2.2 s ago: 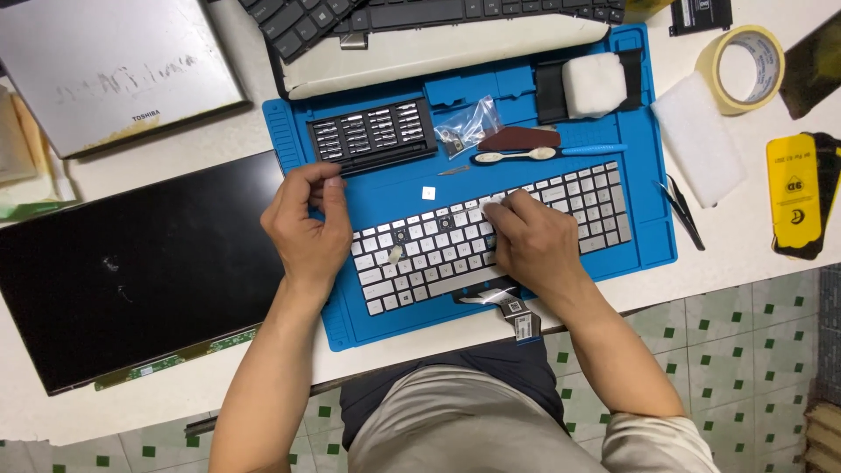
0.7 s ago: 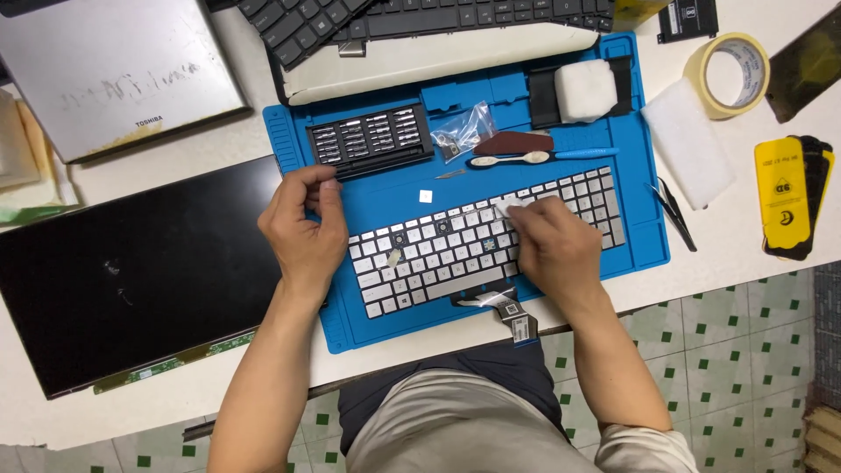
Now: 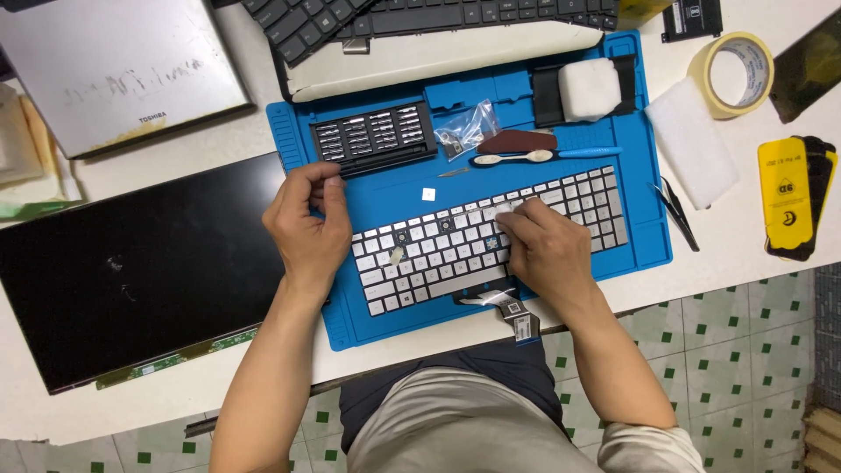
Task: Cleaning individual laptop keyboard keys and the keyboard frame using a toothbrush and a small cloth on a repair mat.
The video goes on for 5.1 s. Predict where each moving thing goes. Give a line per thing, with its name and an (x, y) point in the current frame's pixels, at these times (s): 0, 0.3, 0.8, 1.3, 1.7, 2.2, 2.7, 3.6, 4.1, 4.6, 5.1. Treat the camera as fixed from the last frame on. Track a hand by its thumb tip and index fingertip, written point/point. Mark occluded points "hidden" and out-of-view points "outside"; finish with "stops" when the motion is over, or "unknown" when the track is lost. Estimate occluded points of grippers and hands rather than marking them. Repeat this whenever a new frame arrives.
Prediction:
small white cloth: (506, 209) (496, 210) (494, 207) (496, 207) (526, 202) (473, 215) (476, 208) (461, 213) (474, 213) (564, 140) (566, 140)
silver keycap: (428, 194) (428, 194) (428, 194) (428, 194) (428, 194) (428, 194) (428, 194) (428, 194) (428, 194) (437, 205) (446, 217)
left hand: (327, 176)/(339, 169) (326, 176)/(338, 169) (327, 176)/(337, 169) (325, 174)/(335, 167) (326, 174)/(337, 167) (328, 172)/(339, 166) (328, 173)/(339, 167) (327, 173)/(338, 168) (388, 200)/(398, 190) (434, 194)/(418, 183) (419, 220)/(422, 187)
right hand: (505, 218)/(499, 224) (497, 223)/(490, 227) (493, 215)/(490, 220) (496, 205)/(492, 215) (529, 203)/(522, 194) (490, 223)/(477, 222) (494, 216)/(478, 221) (476, 224)/(461, 224) (488, 226)/(476, 230) (581, 163)/(587, 136) (553, 218)/(545, 209)

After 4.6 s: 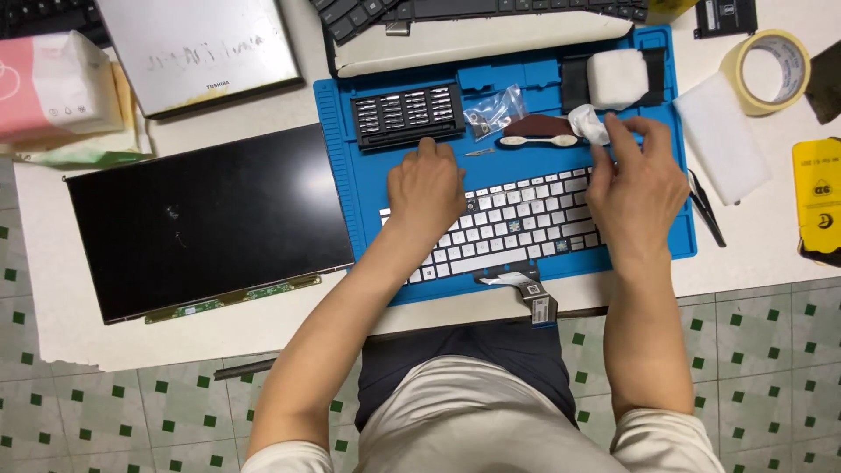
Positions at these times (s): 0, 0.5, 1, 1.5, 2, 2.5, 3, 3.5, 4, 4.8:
silver keycap: (460, 180) (468, 190) (475, 201) (484, 189) (483, 189) (481, 197) (476, 193) (473, 199) stops
left hand: (459, 176)/(444, 164) (442, 197)/(447, 165) (466, 200)/(490, 162) (475, 202)/(483, 181) (462, 182)/(482, 177) (471, 187)/(488, 188) (466, 187)/(477, 176) (469, 198)/(475, 181) (405, 225)/(428, 206) (446, 246)/(465, 213)
right hand: (602, 145)/(608, 118) (570, 191)/(563, 183) (489, 211)/(495, 158) (493, 189)/(501, 164) (496, 186)/(508, 167) (492, 197)/(509, 183) (493, 198)/(495, 173) (482, 199)/(480, 190) (479, 207)/(481, 198) (475, 207)/(478, 207)

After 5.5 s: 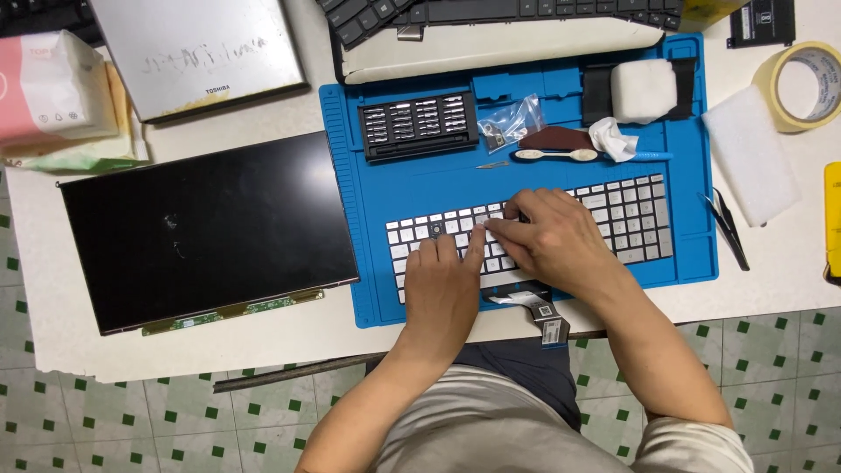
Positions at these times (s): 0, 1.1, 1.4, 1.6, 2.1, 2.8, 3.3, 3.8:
left hand: (463, 267)/(476, 231) (462, 273)/(474, 231) (460, 264)/(476, 236) (452, 269)/(476, 244) (342, 135)/(356, 114) (315, 138)/(325, 121) (318, 141)/(333, 125) (320, 143)/(336, 129)
right hand: (494, 232)/(494, 227) (495, 225)/(490, 227) (500, 222)/(491, 226) (502, 218)/(495, 228) (514, 215)/(488, 228) (512, 216)/(486, 222) (519, 222)/(492, 233) (519, 223)/(497, 234)

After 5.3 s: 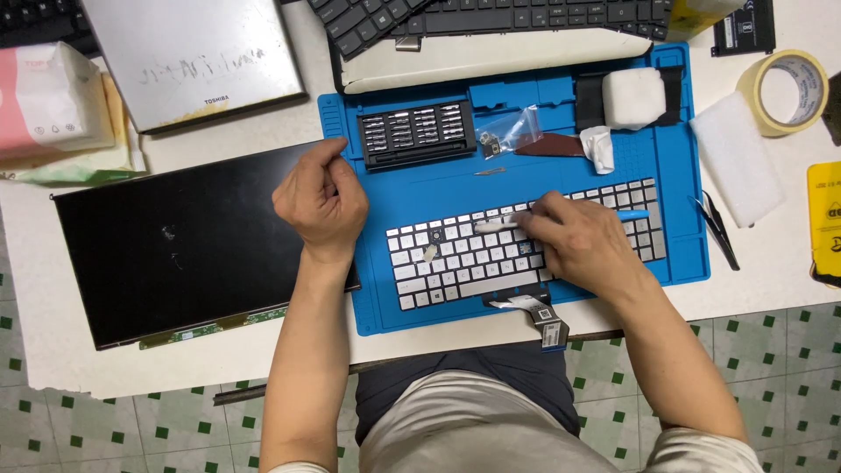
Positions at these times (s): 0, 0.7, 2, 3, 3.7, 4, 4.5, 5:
blue and white toothbrush: (560, 219) (563, 214) (564, 214) (561, 218) (648, 283) stops
left hand: (327, 154)/(348, 140) (328, 155)/(349, 142) (329, 154)/(349, 141) (328, 154)/(349, 141) (398, 178)/(410, 173) (477, 223)/(457, 210) (480, 227)/(458, 206) (494, 223)/(474, 199)
right hand: (536, 224)/(521, 230) (538, 215)/(526, 226) (536, 214)/(526, 230) (529, 221)/(528, 236) (631, 270)/(625, 269) stops

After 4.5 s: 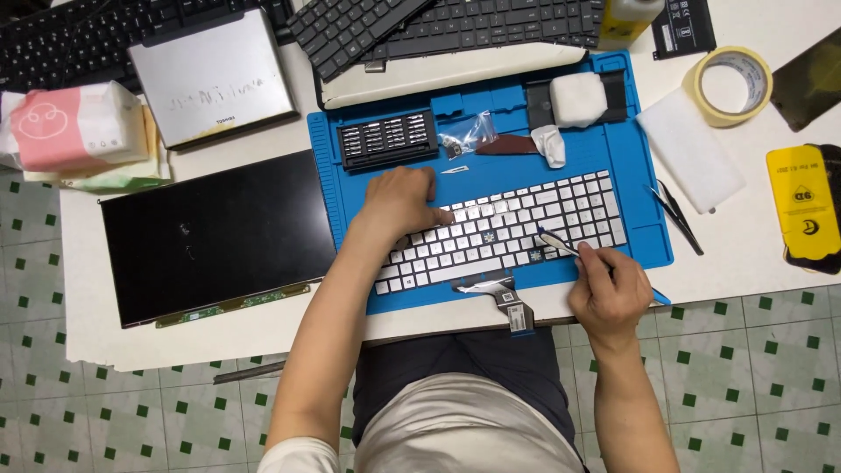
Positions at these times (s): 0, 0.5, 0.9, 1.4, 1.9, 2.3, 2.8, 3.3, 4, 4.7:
blue and white toothbrush: (602, 267) (601, 266) (601, 265) (601, 265) (603, 263) (601, 263) (598, 263) (597, 256) (507, 180) (506, 173)
left hand: (447, 219)/(428, 201) (460, 215)/(442, 195) (458, 208)/(441, 193) (480, 213)/(449, 172) (477, 212)/(450, 180) (474, 213)/(450, 189) (444, 219)/(435, 196) (406, 197)/(413, 187) (383, 171)/(384, 164) (345, 156)/(350, 143)
right hand: (583, 255)/(581, 249) (582, 255)/(580, 247) (581, 255)/(580, 247) (583, 255)/(582, 248) (585, 253)/(584, 244) (582, 254)/(582, 245) (581, 253)/(581, 246) (582, 246)/(581, 237) (490, 177)/(482, 177) (545, 150)/(539, 132)

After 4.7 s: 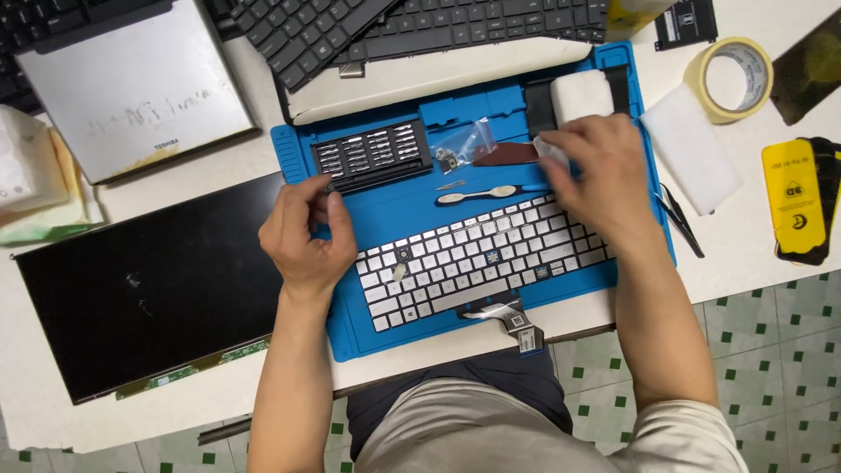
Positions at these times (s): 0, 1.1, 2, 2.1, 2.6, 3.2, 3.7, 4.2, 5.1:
small white cloth: (551, 152) (559, 176) (579, 171) (589, 165) (447, 240) (434, 244) (436, 238) (435, 243) (439, 245)
reddish-brown sandpaper strip: (509, 154) (525, 156) (496, 165) stops
left hand: (329, 192)/(333, 176) (302, 190)/(309, 183) (301, 187)/(313, 177) (298, 188)/(312, 178) (300, 188)/(314, 178) (307, 193)/(320, 183) stops
right hand: (548, 160)/(542, 142) (554, 164)/(526, 139) (567, 172)/(570, 168) (575, 166)/(577, 165) (461, 244)/(447, 245) (441, 256)/(433, 253) (445, 251)/(433, 242) (441, 261)/(431, 254) (443, 264)/(437, 258)

